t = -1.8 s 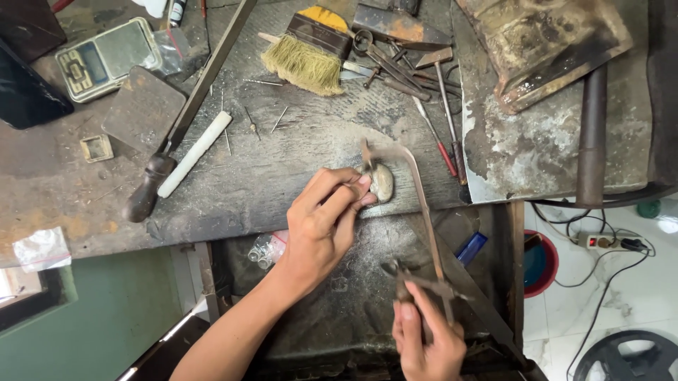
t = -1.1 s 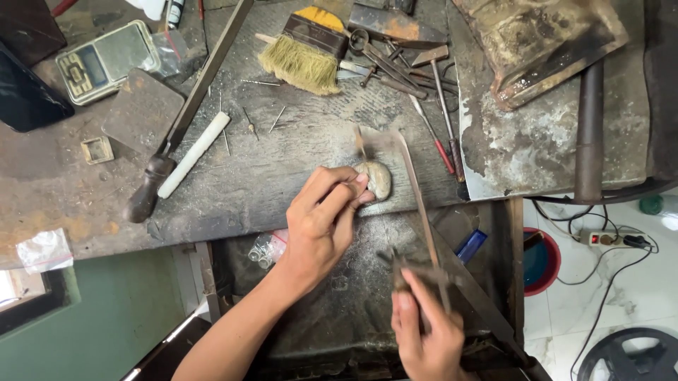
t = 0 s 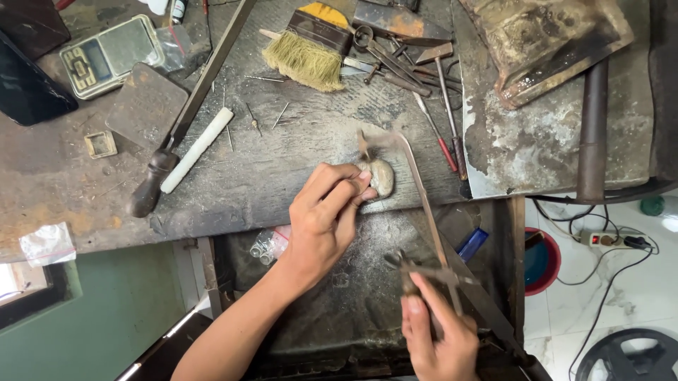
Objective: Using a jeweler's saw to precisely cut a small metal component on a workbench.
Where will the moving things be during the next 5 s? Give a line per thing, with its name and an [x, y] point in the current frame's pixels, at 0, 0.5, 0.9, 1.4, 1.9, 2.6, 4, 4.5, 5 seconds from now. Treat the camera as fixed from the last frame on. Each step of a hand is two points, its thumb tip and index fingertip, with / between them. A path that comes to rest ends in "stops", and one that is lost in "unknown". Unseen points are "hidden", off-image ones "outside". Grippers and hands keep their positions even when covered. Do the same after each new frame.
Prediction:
jeweler's saw: [430, 218] [433, 226] [429, 210] [431, 228] [421, 191] [422, 207] [423, 229] [419, 190] [419, 216]
right hand: [411, 302]/[415, 273] [410, 309]/[414, 283] [405, 301]/[410, 273] [402, 306]/[407, 281] [399, 282]/[402, 254] [397, 290]/[402, 262] [394, 302]/[398, 277] [398, 281]/[402, 253] [397, 296]/[401, 270]

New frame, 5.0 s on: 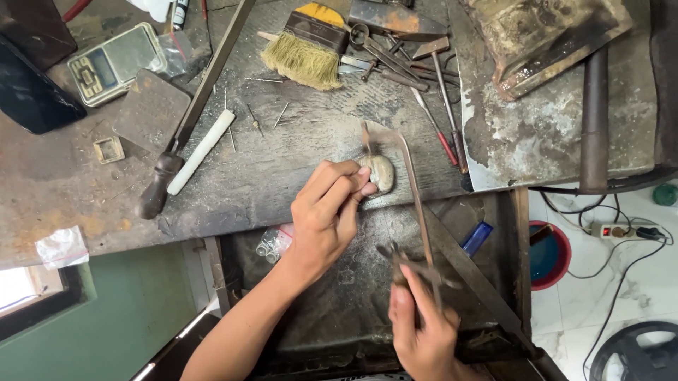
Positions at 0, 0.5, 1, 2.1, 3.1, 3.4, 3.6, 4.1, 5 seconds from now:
jeweler's saw: [420, 212] [420, 202] [415, 180] [426, 209] [425, 212] [425, 223] [426, 217] [433, 226] [421, 165]
right hand: [400, 291]/[403, 266] [399, 287]/[404, 262] [395, 270]/[398, 245] [409, 295]/[414, 269] [402, 292]/[406, 269] [399, 296]/[404, 275] [404, 297]/[409, 273] [406, 302]/[410, 280] [400, 252]/[402, 227]

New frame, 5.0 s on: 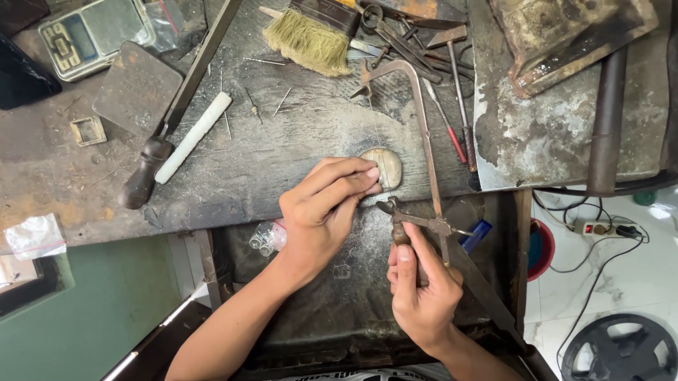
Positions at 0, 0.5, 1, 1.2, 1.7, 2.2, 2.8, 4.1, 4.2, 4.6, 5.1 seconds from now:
jeweler's saw: [430, 162] [428, 164] [433, 195] [430, 179] [433, 195] [438, 212] [432, 196] [431, 193] [429, 189] [432, 202] [435, 206]
right hand: [404, 252]/[407, 226] [400, 256]/[404, 228] [407, 282]/[412, 256] [407, 277]/[411, 248] [408, 286]/[414, 257] [411, 295]/[415, 270] [405, 283]/[410, 256] [410, 285]/[415, 257] [409, 281]/[413, 253] [410, 291]/[415, 263] [412, 296]/[417, 268]

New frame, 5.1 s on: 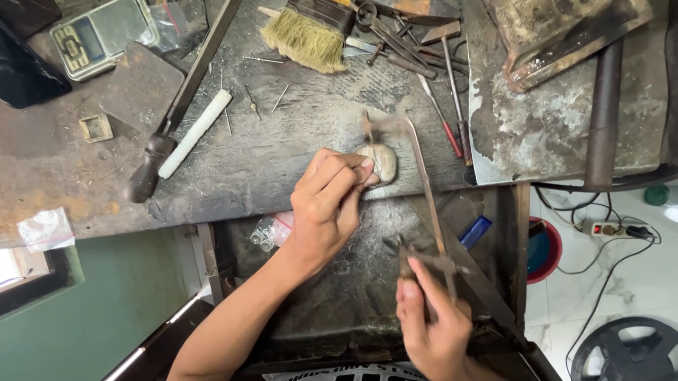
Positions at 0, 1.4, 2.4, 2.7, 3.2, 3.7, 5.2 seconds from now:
jeweler's saw: [430, 201] [431, 196] [434, 194] [433, 202] [481, 191] [483, 190] [478, 188]
small silver ring: [371, 170] [371, 171] [372, 171] [371, 172] [375, 168] [372, 168] [323, 164]
left hand: [367, 170]/[367, 176] [367, 171]/[368, 178] [369, 171]/[369, 177] [369, 170]/[369, 176] [372, 172]/[370, 172] [363, 175]/[358, 159] [210, 131]/[198, 120]
right hand: [406, 290]/[412, 262] [407, 286]/[411, 257] [411, 285]/[415, 255] [407, 292]/[412, 263] [425, 269]/[430, 249] [427, 259]/[435, 236] [424, 261]/[432, 240]

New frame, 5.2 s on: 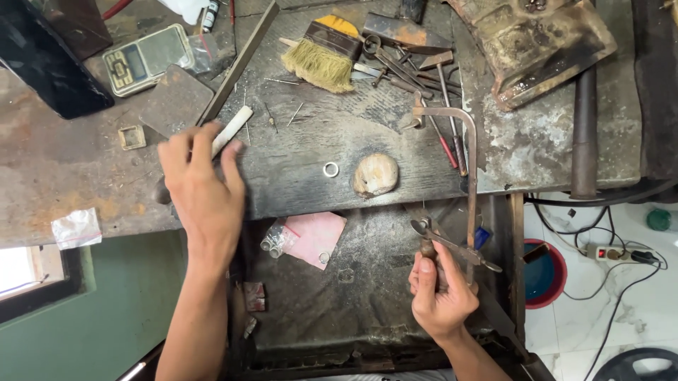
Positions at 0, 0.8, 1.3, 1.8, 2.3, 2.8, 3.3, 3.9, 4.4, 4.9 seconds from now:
jeweler's saw: [472, 196] [434, 210] [391, 217] [390, 216] [440, 205] [429, 186] [413, 166] [417, 188] [415, 172] [424, 209]
small silver ring: [331, 169] [331, 169] [331, 169] [331, 169] [331, 169] [377, 176] stops
white wax stick: [225, 135] [290, 186] [338, 219] [335, 222] [225, 151] stops
left hand: [234, 141]/[224, 131] [291, 187]/[292, 171] [332, 222]/[324, 215] [325, 223]/[316, 219] [334, 183]/[334, 157] [378, 180]/[378, 171] [373, 178]/[375, 173] [374, 174]/[372, 178] stops
right hand: [424, 265]/[431, 245] [405, 279]/[412, 260] [392, 284]/[399, 267] [390, 285]/[396, 267] [409, 275]/[418, 255] [413, 268]/[423, 237] [402, 247]/[405, 223] [401, 269]/[406, 246] [399, 260]/[403, 235] [402, 290]/[407, 265]

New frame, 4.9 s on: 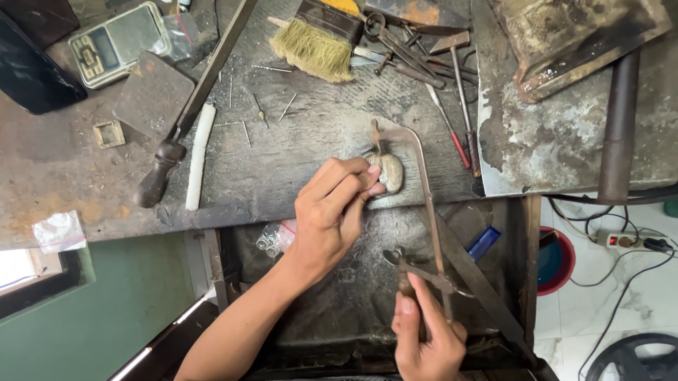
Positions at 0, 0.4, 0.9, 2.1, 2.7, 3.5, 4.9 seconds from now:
jeweler's saw: [431, 212] [433, 214] [429, 179] [432, 212] [428, 214] [428, 225] [427, 213]
right hand: [405, 299]/[412, 273] [403, 298]/[411, 274] [402, 277]/[406, 248] [401, 295]/[411, 269] [398, 297]/[405, 270] [394, 306]/[404, 283] [402, 301]/[411, 273]

